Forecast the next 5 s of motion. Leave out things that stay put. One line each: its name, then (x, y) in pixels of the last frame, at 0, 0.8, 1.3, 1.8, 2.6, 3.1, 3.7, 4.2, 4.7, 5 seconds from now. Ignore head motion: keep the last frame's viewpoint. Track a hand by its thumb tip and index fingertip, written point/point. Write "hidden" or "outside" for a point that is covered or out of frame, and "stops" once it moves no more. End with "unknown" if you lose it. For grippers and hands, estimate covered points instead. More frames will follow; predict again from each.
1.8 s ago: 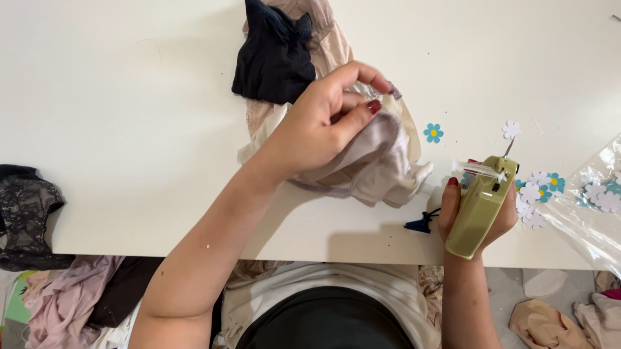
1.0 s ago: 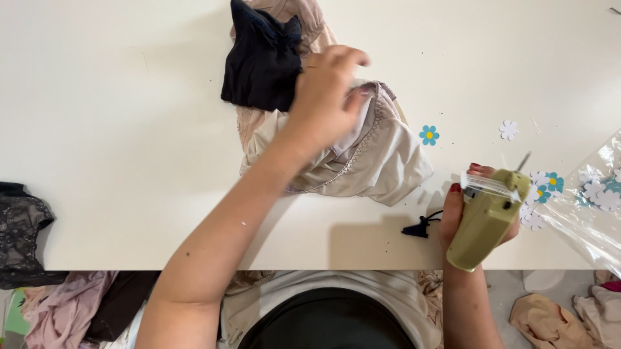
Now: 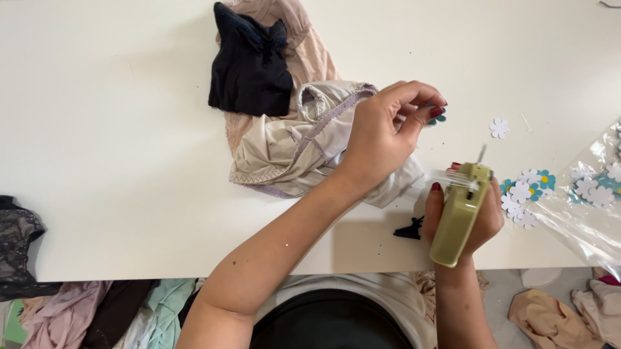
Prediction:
olive green tagging gun: (460, 213) (432, 197) (428, 196) (429, 198) (429, 196) (434, 195) (463, 198) (461, 201) (458, 203) (455, 204)
cream satin underwear with lilac trim: (312, 143) (312, 143) (312, 143) (312, 143) (312, 143) (312, 143) (312, 143) (339, 143) stops
teal paper flower tag: (437, 116) (429, 127) (428, 127) (432, 131) (430, 128) (435, 138) (475, 145) (467, 148) (466, 146) (460, 148)
left hand: (440, 109)/(446, 108) (430, 126)/(429, 119) (432, 129)/(431, 120) (432, 133)/(431, 128) (431, 129)/(431, 125) (435, 137)/(437, 135) (404, 137)/(412, 118) (307, 149)/(300, 134) (301, 153)/(292, 128) (296, 144)/(294, 126)
right hand: (434, 184)/(452, 177) (432, 171)/(436, 177) (436, 171)/(436, 174) (433, 174)/(434, 176) (438, 171)/(436, 174) (432, 171)/(441, 175) (441, 177)/(452, 171) (440, 178)/(452, 172) (440, 182)/(448, 173) (437, 181)/(446, 171)

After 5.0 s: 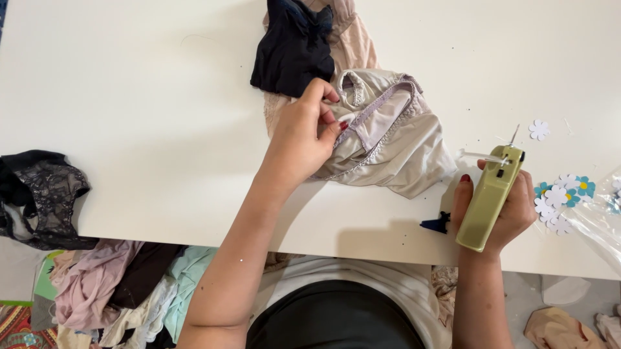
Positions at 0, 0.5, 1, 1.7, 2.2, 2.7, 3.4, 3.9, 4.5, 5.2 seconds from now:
olive green tagging gun: (489, 198) (480, 199) (477, 201) (438, 211) (440, 207) (443, 206) (439, 208) (439, 204) (435, 207) (435, 201)
cream satin underwear with lilac trim: (369, 133) (369, 132) (368, 131) (364, 115) (368, 117) (367, 115) (354, 113) (360, 113) (358, 113) (364, 113)
teal paper flower tag: (500, 141) (488, 145) (487, 148) hidden hidden hidden hidden hidden hidden hidden
left hand: (334, 126)/(336, 106) (354, 131)/(341, 123) (350, 137)/(353, 131) (403, 149)/(428, 122) (411, 155)/(441, 122) (435, 156)/(439, 134) (419, 139)/(428, 126) (409, 140)/(433, 128) (411, 135)/(434, 128) (411, 143)/(438, 132)
right hand: (473, 174)/(483, 165) (466, 174)/(477, 172) (465, 175)/(479, 181) (454, 171)/(444, 177) (460, 168)/(448, 172) (465, 168)/(452, 172) (456, 168)/(446, 173) (461, 167)/(449, 171) (456, 169)/(446, 173) (465, 168)/(449, 170)

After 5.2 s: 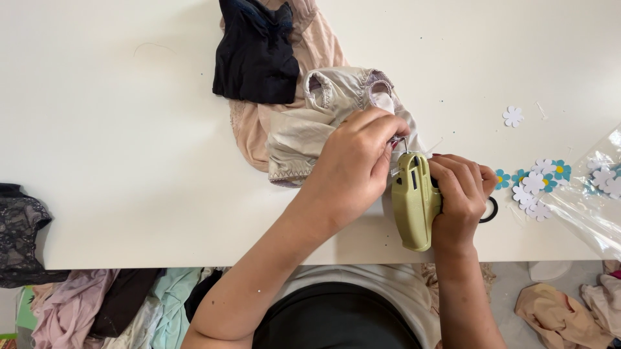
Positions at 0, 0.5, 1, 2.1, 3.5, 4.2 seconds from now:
olive green tagging gun: (413, 201) (415, 199) (419, 201) (430, 209) (429, 207) (444, 200)
cream satin underwear with lilac trim: (330, 118) (331, 120) (334, 118) (336, 121) (367, 125) (359, 126)
left hand: (381, 146)/(407, 133) (384, 142)/(393, 94) (399, 148)/(412, 131) (383, 158)/(406, 160) (384, 146)/(395, 133) (395, 208)/(409, 177)
right hand: (440, 165)/(425, 168) (443, 164)/(429, 167) (443, 163)/(431, 167) (438, 185)/(442, 204) (445, 175)/(440, 175) (449, 168)/(452, 170)

